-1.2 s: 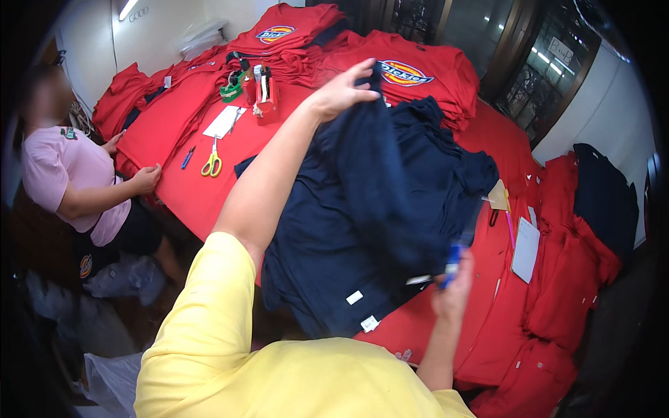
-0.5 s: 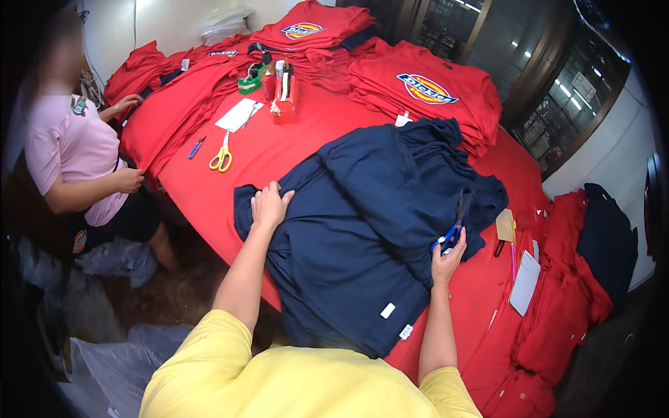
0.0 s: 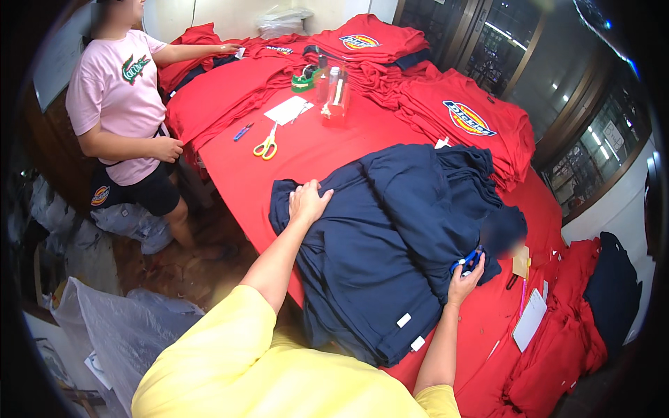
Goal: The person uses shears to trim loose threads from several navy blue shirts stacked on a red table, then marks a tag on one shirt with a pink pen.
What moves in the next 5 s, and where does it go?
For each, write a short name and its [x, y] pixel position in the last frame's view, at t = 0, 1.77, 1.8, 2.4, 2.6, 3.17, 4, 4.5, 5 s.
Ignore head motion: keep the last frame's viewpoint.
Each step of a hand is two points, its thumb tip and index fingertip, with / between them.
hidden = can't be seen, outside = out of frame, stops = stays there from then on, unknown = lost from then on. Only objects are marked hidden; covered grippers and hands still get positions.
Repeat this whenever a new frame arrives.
blue-handled shears: [473, 257] [484, 322] [482, 319] [484, 317] [486, 318] [413, 316] [446, 352] [400, 356] [387, 360]
navy blue shirt: [361, 261] [361, 261] [361, 261] [361, 261] [361, 261] [361, 261] [367, 274] [371, 274] [376, 274]
left hand: [331, 192]/[316, 188] [327, 205]/[313, 187] [323, 206]/[308, 186] [308, 197]/[302, 188] [347, 237]/[347, 216] [341, 303]/[328, 303] [384, 342]/[388, 332] [370, 312]/[373, 304] [375, 330]/[379, 315]
right hand: [462, 264]/[483, 253] [469, 329]/[489, 325] [468, 329]/[488, 325] [472, 325]/[491, 321] [472, 328]/[492, 324] [403, 336]/[422, 316] [431, 368]/[448, 353] [392, 379]/[405, 355] [382, 385]/[399, 361]

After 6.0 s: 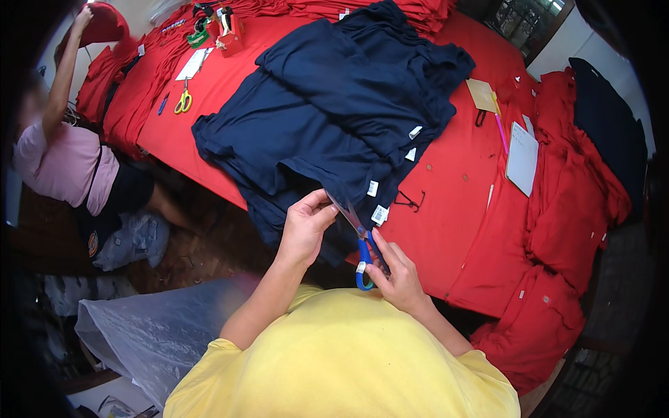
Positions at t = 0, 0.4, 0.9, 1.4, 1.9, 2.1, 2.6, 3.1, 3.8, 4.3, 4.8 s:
blue-handled shears: [363, 234] [368, 235] [369, 228] [363, 224] [360, 219] [357, 218] [348, 211] [342, 207] [329, 194] [316, 187] [302, 181]
navy blue shirt: [308, 141] [311, 139] [313, 139] [310, 140] [308, 137] [307, 138] [302, 137] [298, 138] [291, 134] [281, 129] [267, 117]
left hand: [337, 207]/[340, 192] [342, 206]/[345, 191] [345, 213]/[344, 186] [338, 209]/[339, 190] [335, 205]/[335, 184] [327, 196]/[327, 181] [324, 198]/[325, 182] [312, 187]/[309, 170] [306, 185]/[303, 164] [292, 180]/[288, 158] [275, 171]/[276, 153]
right hand: [369, 266]/[375, 231] [376, 264]/[378, 232] [379, 258]/[377, 229] [374, 252]/[370, 224] [373, 244]/[367, 217] [373, 243]/[366, 214] [367, 235]/[358, 204] [360, 233]/[352, 197] [348, 216]/[337, 184] [333, 209]/[324, 177] [318, 203]/[311, 170]

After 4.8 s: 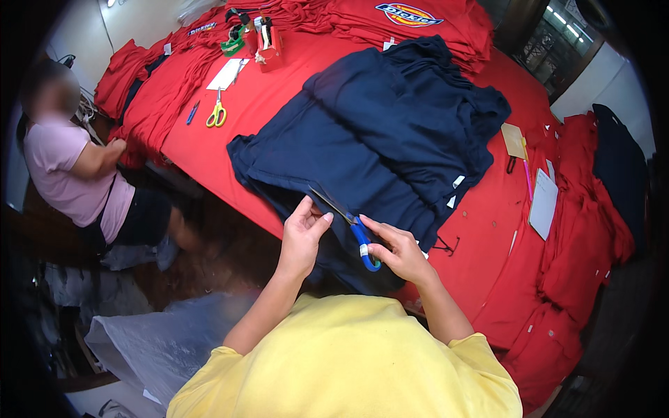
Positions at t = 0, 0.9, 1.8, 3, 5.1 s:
blue-handled shears: [354, 225] [335, 216] [340, 191] [309, 186] [499, 273]
navy blue shirt: [340, 167] [331, 170] [322, 173] [329, 164] [356, 118]
left hand: [331, 215]/[332, 196] [306, 199]/[306, 184] [305, 196]/[305, 181] [268, 168]/[270, 163] [299, 33]/[306, 37]
right hand: [369, 247]/[365, 215] [353, 236]/[343, 207] [340, 222]/[348, 185] [324, 207]/[317, 179] [485, 288]/[499, 277]

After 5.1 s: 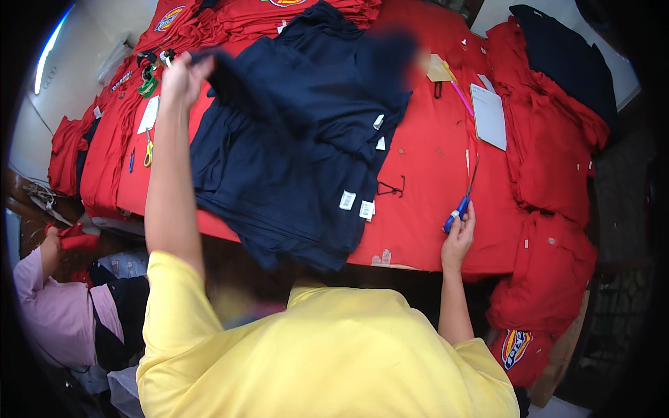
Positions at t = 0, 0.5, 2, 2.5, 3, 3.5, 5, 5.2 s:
blue-handled shears: [466, 199] [459, 198] [449, 197] [446, 193] [450, 205] [451, 211] [355, 232] [351, 230]
navy blue shirt: [267, 104] [307, 95] stops
navy blue shirt: [287, 199] [287, 199] [279, 187] [285, 190] [274, 171] [273, 153] [266, 188] [264, 184]
left hand: [187, 52]/[196, 52] [380, 197]/[389, 176] [317, 227]/[306, 229] [311, 223]/[303, 220] [316, 242]/[307, 240] [315, 251]/[301, 251] [305, 202]/[302, 194] [303, 202]/[300, 188]
right hand: [458, 218]/[469, 203] [450, 219]/[463, 202] [446, 221]/[456, 200] [443, 217]/[454, 198] [443, 227]/[457, 206] [441, 234]/[459, 212] [367, 258]/[367, 229] [365, 254]/[363, 225]

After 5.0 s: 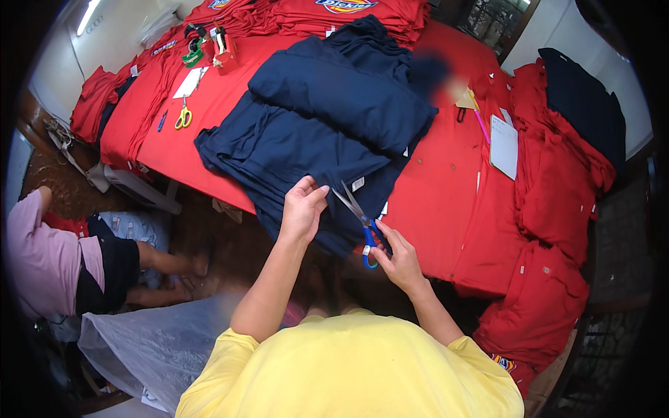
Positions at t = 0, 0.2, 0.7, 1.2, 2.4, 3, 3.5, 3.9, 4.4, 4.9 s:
blue-handled shears: [366, 224] [363, 221] [359, 216] [358, 217] [355, 212] [342, 209] [330, 201] [325, 197] [314, 189] [307, 183]
left hand: [326, 186]/[325, 179] [325, 185]/[324, 173] [331, 187]/[334, 174] [337, 195]/[336, 178] [324, 192]/[325, 182] [310, 189]/[310, 177] [301, 187]/[300, 175] [291, 183]/[289, 170] [282, 175]/[282, 164] [274, 171]/[274, 160]
right hand: [373, 250]/[378, 223] [372, 245]/[375, 218] [369, 241]/[367, 215] [370, 240]/[367, 215] [367, 234]/[361, 210] [359, 228]/[351, 207] [347, 220]/[340, 198] [340, 214]/[332, 195] [330, 206]/[323, 182] [322, 204]/[315, 179]

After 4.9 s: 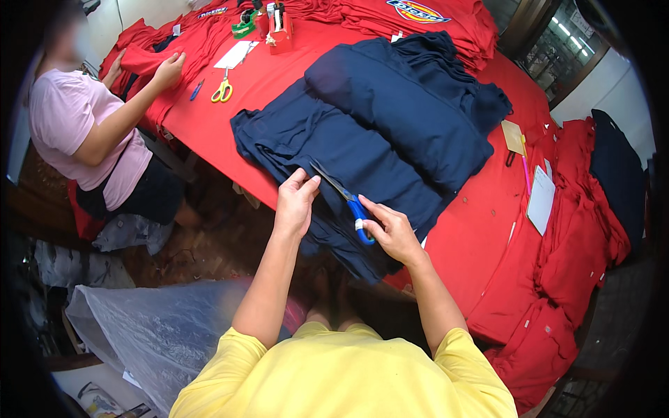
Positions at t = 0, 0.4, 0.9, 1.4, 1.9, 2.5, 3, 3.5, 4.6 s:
blue-handled shears: [351, 200] [349, 197] [350, 194] [365, 181] [394, 195] [381, 199] [387, 203] [370, 193] [357, 191]
left hand: [318, 178]/[321, 167] [322, 181]/[324, 170] [329, 187]/[328, 169] [346, 208]/[338, 171] [295, 156]/[304, 150] [297, 165]/[302, 162] [321, 190]/[321, 185] [310, 157]/[309, 139] [333, 172]/[331, 154]
right hand: [363, 226]/[361, 196] [362, 223]/[361, 193] [364, 216]/[359, 191] [368, 207]/[371, 180] [388, 223]/[395, 196] [385, 226]/[388, 199] [392, 226]/[392, 203] [378, 218]/[376, 190] [368, 218]/[368, 186]

